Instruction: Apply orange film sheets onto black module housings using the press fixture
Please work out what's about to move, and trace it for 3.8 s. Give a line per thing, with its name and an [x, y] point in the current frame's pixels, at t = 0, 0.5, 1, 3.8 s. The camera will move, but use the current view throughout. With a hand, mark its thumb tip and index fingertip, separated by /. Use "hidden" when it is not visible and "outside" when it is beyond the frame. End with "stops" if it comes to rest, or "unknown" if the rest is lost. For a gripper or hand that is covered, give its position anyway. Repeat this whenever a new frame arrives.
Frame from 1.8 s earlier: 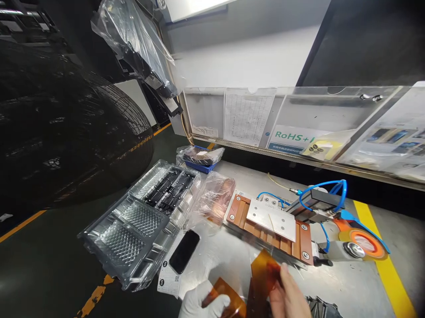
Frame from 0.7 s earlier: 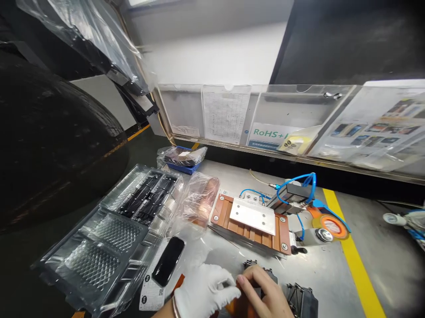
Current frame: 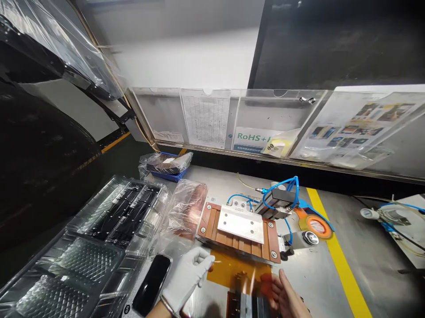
orange film sheet: [239, 272] [243, 238] [241, 226] hidden
left hand: [214, 256]/[209, 265] [221, 229]/[216, 234] [221, 215]/[217, 218] [250, 247]/[250, 228]
right hand: [278, 264]/[264, 279] [269, 241]/[270, 257] [261, 224]/[266, 236] [291, 260]/[286, 249]

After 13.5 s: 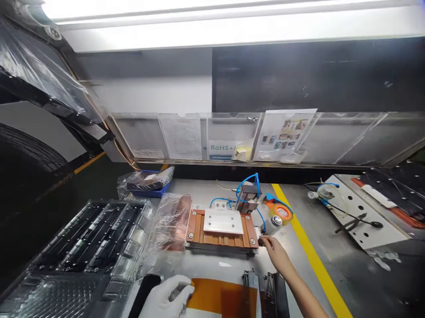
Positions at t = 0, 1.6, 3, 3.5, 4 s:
black module housing: [250, 295] hidden [222, 254] [223, 230] [223, 223]
right hand: [258, 235]/[260, 239] [239, 216]/[244, 227] unknown

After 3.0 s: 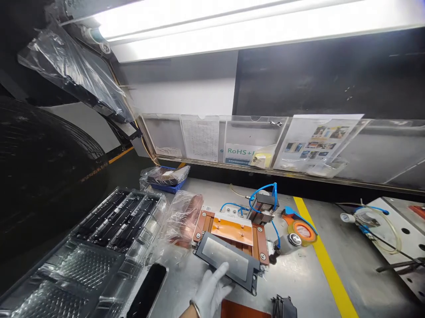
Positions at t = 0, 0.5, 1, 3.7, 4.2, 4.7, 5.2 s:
black module housing: [227, 261] [231, 236] [232, 229] [225, 297] [223, 299] [220, 307] [215, 303]
left hand: [228, 264]/[225, 262] [227, 247]/[231, 246] [236, 251]/[240, 241] [213, 311]/[212, 299] outside/[224, 303] [212, 308]/[214, 304] [231, 313]/[238, 304]

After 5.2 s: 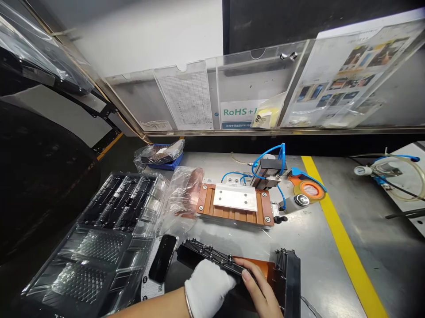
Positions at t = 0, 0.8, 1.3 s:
left hand: [236, 276]/[243, 266] [238, 284]/[247, 274] [236, 278]/[241, 264]

